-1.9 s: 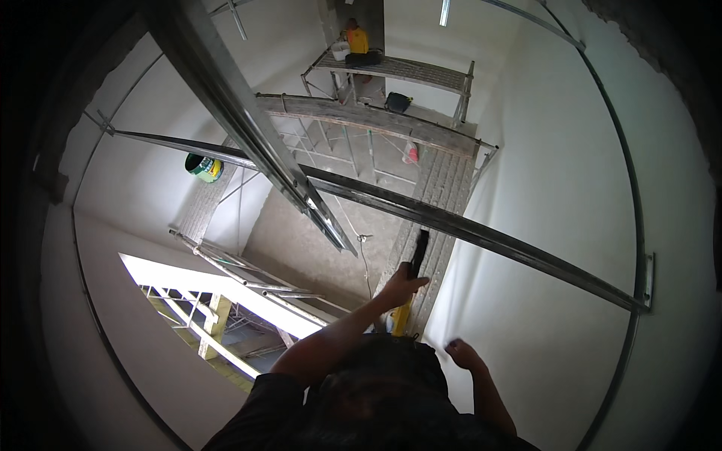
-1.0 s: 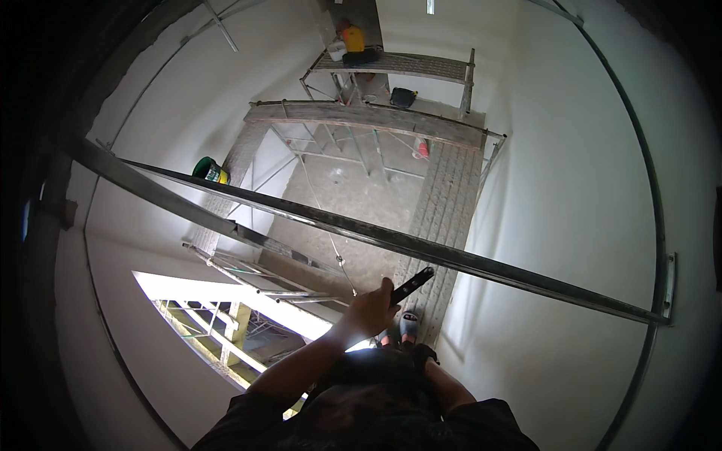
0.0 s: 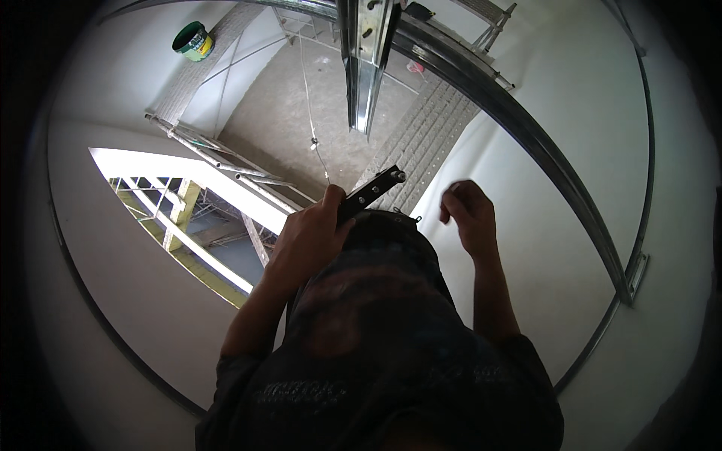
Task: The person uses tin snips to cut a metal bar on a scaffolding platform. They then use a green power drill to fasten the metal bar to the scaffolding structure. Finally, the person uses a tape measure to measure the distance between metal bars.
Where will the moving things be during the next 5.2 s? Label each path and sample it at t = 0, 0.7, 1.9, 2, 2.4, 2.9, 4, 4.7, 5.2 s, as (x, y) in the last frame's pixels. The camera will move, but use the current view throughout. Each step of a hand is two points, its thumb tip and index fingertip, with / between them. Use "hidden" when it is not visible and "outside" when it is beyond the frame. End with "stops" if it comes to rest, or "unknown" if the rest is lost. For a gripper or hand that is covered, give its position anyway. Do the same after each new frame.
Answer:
black hand riveter with yellow handles: (361, 198) (388, 208) (362, 195) (367, 190) (379, 194) (365, 189) (351, 146) (347, 120) (348, 110)
small silver blind rivet: hidden (439, 181) (327, 148) (288, 148) (284, 111) hidden hidden (386, 43) (390, 35)
left hand: (351, 223)/(339, 199) (373, 237)/(360, 214) (349, 236)/(333, 196) (346, 239)/(333, 198) (313, 189)/(335, 159) (352, 237)/(336, 168) (381, 148)/(362, 133) (379, 120)/(371, 116) (382, 106)/(376, 106)
right hand: (447, 197)/(445, 195) (437, 189)/(439, 181) (461, 287)/(501, 207) (404, 262)/(414, 184) (373, 254)/(357, 195) (360, 231)/(340, 175) (464, 170)/(462, 145) (508, 101)/(484, 85) (519, 62)/(451, 68)

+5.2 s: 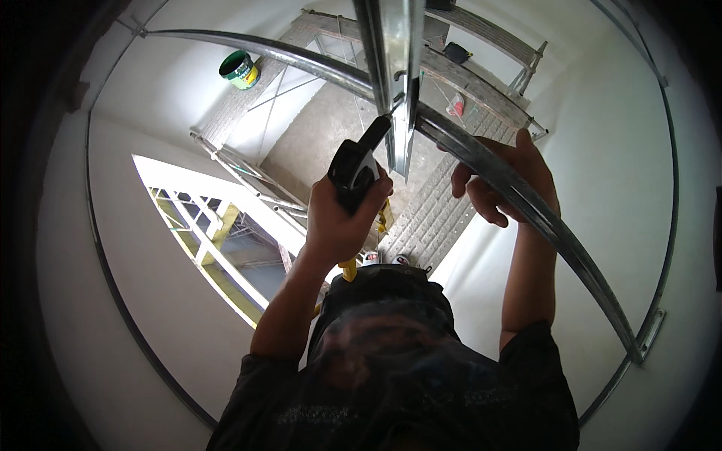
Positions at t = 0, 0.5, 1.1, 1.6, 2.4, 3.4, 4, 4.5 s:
black hand riveter with yellow handles: (354, 183) (350, 187) (355, 189) (360, 187) (359, 191) (340, 202) (350, 193) (353, 186)
small silver blind rivet: (395, 106) (370, 120) hidden hidden hidden hidden (361, 118) (364, 117)
left hand: (386, 181)/(381, 179) (375, 186)/(372, 172) (378, 191)/(368, 173) (380, 189)/(374, 173) (381, 187)/(379, 171) (365, 202)/(364, 183) (375, 186)/(371, 171) (377, 179)/(371, 164)
right hand: (520, 131)/(453, 141) (484, 166)/(441, 145) (482, 176)/(440, 156) (490, 177)/(437, 151) (492, 175)/(438, 151) (384, 170)/(373, 145) (370, 194)/(370, 143) (382, 168)/(379, 144)

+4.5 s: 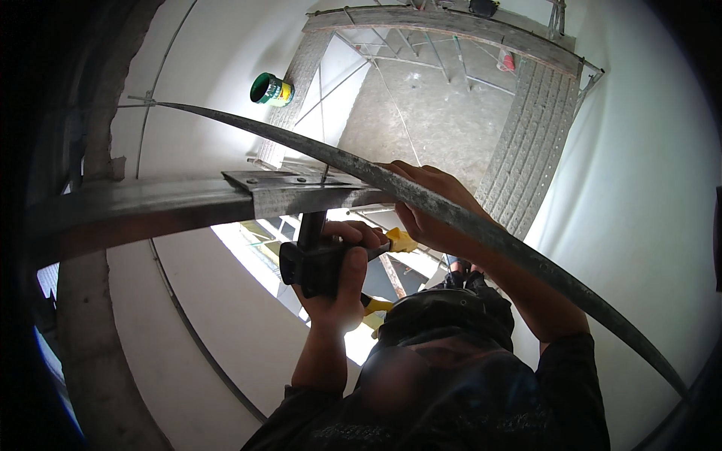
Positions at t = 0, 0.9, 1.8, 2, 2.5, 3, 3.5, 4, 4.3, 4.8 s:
black hand riveter with yellow handles: (332, 266) (339, 245) (351, 238) (350, 244) (358, 223) (377, 236) (381, 230) stops
left hand: (359, 251)/(353, 229) (364, 232)/(359, 221) (365, 220)/(363, 208) (369, 225)/(367, 213) (353, 211)/(360, 202) (283, 243)/(387, 220) (285, 243)/(387, 223) (290, 244)/(392, 218) (283, 238)/(384, 228) (291, 237)/(392, 216)
right hand: (393, 202)/(380, 177) (525, 187)/(501, 260) (500, 99)/(452, 124) (457, 242)/(470, 177) (413, 268)/(437, 234) (408, 308)/(435, 264) (419, 275)/(451, 225) (419, 283)/(445, 239) (430, 266)/(478, 217) (412, 296)/(454, 256)

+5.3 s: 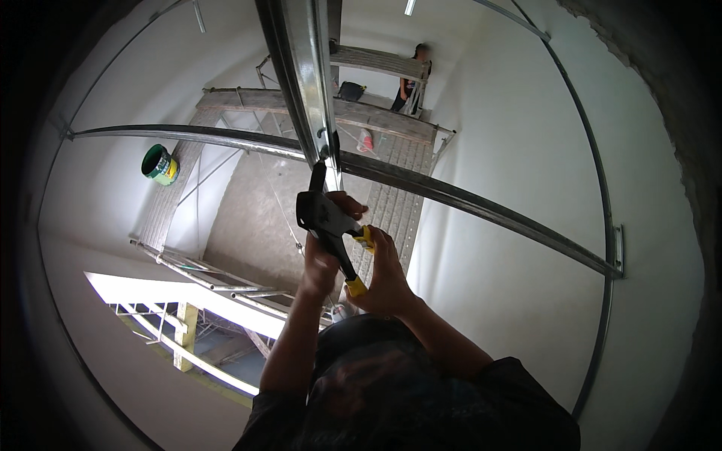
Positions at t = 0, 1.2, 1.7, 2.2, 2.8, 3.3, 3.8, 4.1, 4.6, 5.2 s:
black hand riveter with yellow handles: (331, 229) (291, 302) (269, 307) (268, 294) (441, 307) (444, 347) (438, 345) (432, 342) (432, 340) hidden
left hand: (330, 245)/(346, 205) (290, 301)/(289, 285) (252, 293)/(256, 288) (255, 277)/(249, 277) (277, 334)/(281, 318) unknown
right hand: (346, 287)/(374, 227) (339, 308)/(336, 311) (331, 309)/(326, 317) (324, 308)/(322, 296) (453, 324)/(446, 304) (448, 360)/(436, 338) (443, 355)/(426, 338) (423, 346)/(421, 341) (422, 328)/(429, 327) (341, 334)/(333, 280)

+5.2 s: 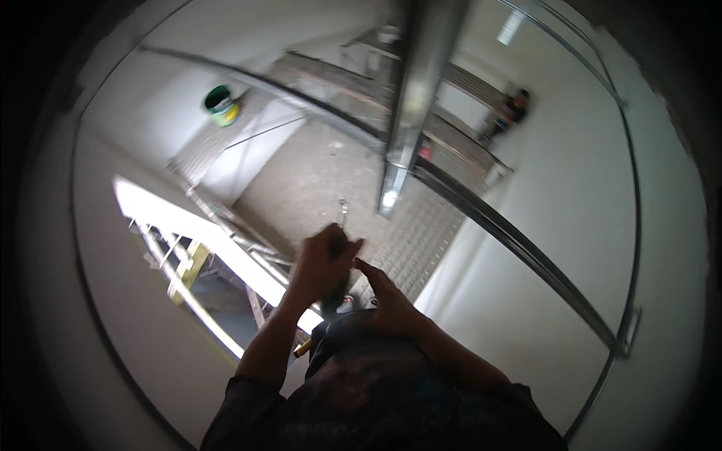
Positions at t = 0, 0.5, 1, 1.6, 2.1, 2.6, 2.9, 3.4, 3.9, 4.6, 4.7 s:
green corded power drill: (336, 265) (250, 323) (331, 338) (374, 365) (376, 373) (381, 378) (367, 390) (366, 376) (371, 371) (406, 360) (399, 367)
left hand: (357, 242)/(344, 249) (313, 353)/(258, 297) (328, 356)/(298, 313) (359, 356)/(331, 298) (373, 357)/(344, 304) (394, 370)/(364, 305) (401, 370)/(364, 308) (394, 360)/(362, 301) (395, 358)/(365, 296) (411, 333)/(380, 272) (406, 336)/(376, 275)
right hand: (353, 320)/(365, 266) (263, 290)/(265, 271) (414, 337)/(415, 307) (522, 252)/(521, 259) (522, 255)/(522, 259) (508, 238)/(527, 254) (505, 248)/(519, 248) (499, 244)/(520, 246) stops

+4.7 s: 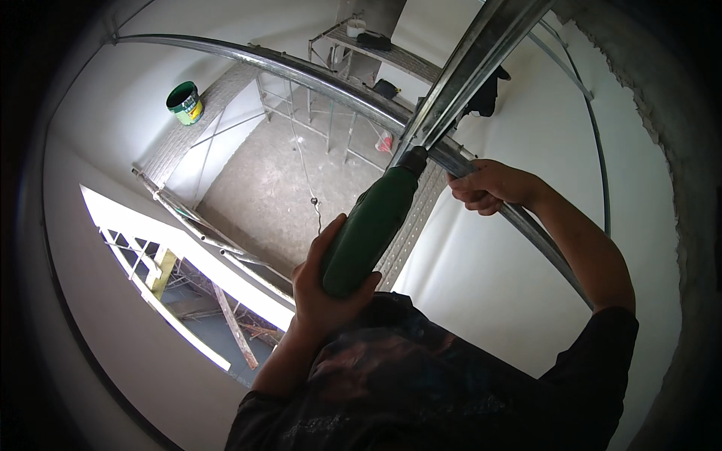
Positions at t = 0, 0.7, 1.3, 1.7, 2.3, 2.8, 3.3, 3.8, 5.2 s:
green corded power drill: (371, 228) (236, 251) (327, 261) (360, 240) (372, 249) stops
left hand: (376, 274)/(343, 215) (270, 283)/(248, 265) (306, 277)/(305, 273) (296, 260)/(302, 252) (266, 272)/(259, 261) (287, 296)/(285, 283) (315, 321)/(307, 321) (322, 324)/(315, 337) (344, 241)/(345, 254)
right hand: (455, 185)/(468, 186) (424, 319)/(419, 287) (345, 284)/(352, 280) (359, 254)/(366, 260) (365, 246)/(365, 256) (366, 257)/(376, 259) (380, 276)/(385, 278) (424, 324)/(429, 325) (406, 303)/(403, 287)

